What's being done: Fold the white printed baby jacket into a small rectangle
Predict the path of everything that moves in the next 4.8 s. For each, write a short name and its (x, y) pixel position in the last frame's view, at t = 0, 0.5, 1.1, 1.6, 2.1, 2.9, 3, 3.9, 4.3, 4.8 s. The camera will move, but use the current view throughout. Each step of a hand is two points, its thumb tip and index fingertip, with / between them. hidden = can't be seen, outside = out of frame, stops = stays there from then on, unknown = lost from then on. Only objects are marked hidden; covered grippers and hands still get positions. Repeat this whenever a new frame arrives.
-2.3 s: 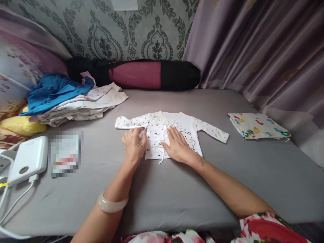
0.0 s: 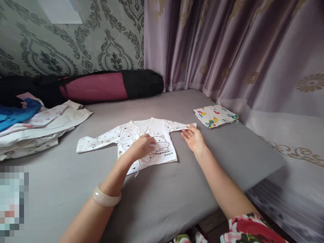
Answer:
left hand: (154, 146)/(155, 146) (161, 134)/(163, 134) (167, 132)/(167, 124) (168, 130)/(167, 123) (171, 133)/(167, 121) (144, 121)/(146, 125) (144, 121)/(145, 125) (140, 129)/(142, 126) (141, 130)/(144, 126) (139, 132)/(143, 126)
right hand: (188, 129)/(190, 124) (188, 125)/(187, 121) (195, 120)/(191, 115) (195, 118)/(189, 113) (183, 121)/(178, 114) (158, 150)/(150, 145) (159, 150)/(152, 146) (160, 144)/(160, 139) (163, 136)/(162, 141) (144, 134)/(143, 126)

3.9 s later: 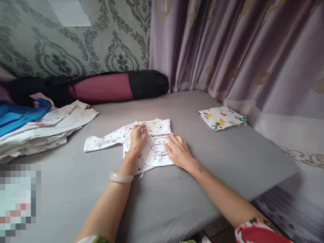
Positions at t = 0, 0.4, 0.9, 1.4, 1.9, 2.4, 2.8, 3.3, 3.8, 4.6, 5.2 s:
left hand: (145, 130)/(147, 127) (146, 131)/(149, 127) (143, 133)/(148, 127) (145, 132)/(146, 127) (145, 133)/(146, 128) (151, 132)/(149, 127) (151, 131)/(149, 126) (106, 139)/(107, 132) (97, 142)/(96, 136) (95, 145)/(85, 145) (95, 144)/(91, 146)
right hand: (165, 145)/(165, 140) (168, 138)/(167, 142) (149, 135)/(148, 127) (156, 131)/(160, 123) (161, 130)/(168, 122) (158, 129)/(162, 121) (158, 128)/(163, 121) (138, 129)/(136, 130) (135, 133)/(133, 134) (152, 134)/(153, 137) (131, 134)/(132, 126)

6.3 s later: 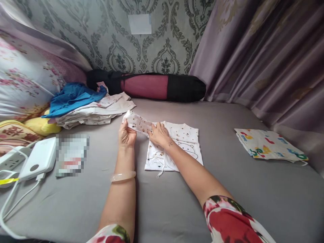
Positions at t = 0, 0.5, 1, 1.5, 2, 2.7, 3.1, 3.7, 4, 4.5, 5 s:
left hand: (127, 119)/(126, 116) (135, 116)/(135, 112) (154, 118)/(152, 112) (146, 121)/(144, 118) (158, 133)/(159, 124) (157, 133)/(161, 130) (171, 133)/(171, 128) (170, 134)/(167, 126) (171, 135)/(167, 127) (170, 133)/(163, 125) (168, 132)/(160, 126)
right hand: (149, 131)/(152, 125) (149, 131)/(151, 125) (172, 126)/(168, 128) (173, 125)/(171, 126) (178, 131)/(178, 132) (181, 133)/(183, 131) (174, 137)/(172, 129) (174, 139)/(173, 130) (175, 138)/(174, 129) (176, 137)/(177, 128) (178, 136)/(183, 129)

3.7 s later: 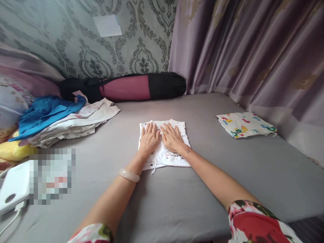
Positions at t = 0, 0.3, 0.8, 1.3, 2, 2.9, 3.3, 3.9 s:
left hand: (159, 132)/(155, 125) (159, 132)/(155, 125) (158, 131)/(151, 125) (156, 130)/(148, 126) (154, 130)/(146, 125) (161, 133)/(160, 126) (157, 143)/(157, 132) (149, 162)/(151, 152)
right hand: (162, 135)/(161, 127) (163, 135)/(162, 127) (164, 133)/(164, 125) (166, 132)/(171, 125) (172, 129)/(178, 123) (164, 134)/(161, 127) (168, 147)/(166, 132) (175, 163)/(168, 154)

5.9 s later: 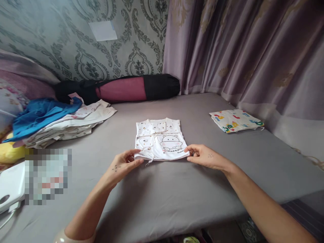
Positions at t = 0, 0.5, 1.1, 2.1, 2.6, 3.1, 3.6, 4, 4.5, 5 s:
white printed baby jacket: (159, 140) (159, 133) (158, 129) stops
left hand: (143, 159)/(141, 152) (140, 141)/(140, 140) (140, 136)/(141, 130) (143, 132)/(142, 126) (147, 131)/(147, 125) (149, 131)/(147, 128) (152, 126)/(151, 123) (156, 127)/(157, 123) (156, 127)/(153, 122) (151, 127)/(146, 122)
right hand: (187, 159)/(184, 154) (184, 138)/(183, 136) (182, 137)/(178, 128) (175, 132)/(174, 124) (174, 131)/(176, 119) (174, 132)/(174, 125) (170, 125)/(170, 123) (159, 127)/(157, 122) (159, 128)/(160, 121) (163, 126)/(167, 120)

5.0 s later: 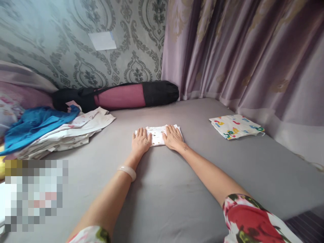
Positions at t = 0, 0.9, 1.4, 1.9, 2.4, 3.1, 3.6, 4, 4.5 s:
left hand: (150, 134)/(146, 129) (144, 136)/(141, 131) (148, 137)/(147, 131) (149, 137)/(147, 132) (153, 140)/(152, 133) (154, 142)/(155, 134) (154, 141)/(155, 134) (144, 138)/(147, 134) (138, 137)/(141, 131)
right hand: (163, 134)/(167, 127) (172, 133)/(176, 126) (168, 132)/(171, 125) (168, 134)/(171, 127) (161, 137)/(164, 129) (158, 139)/(158, 130) (158, 140)/(158, 132) (149, 136)/(151, 129) (149, 138)/(151, 130)

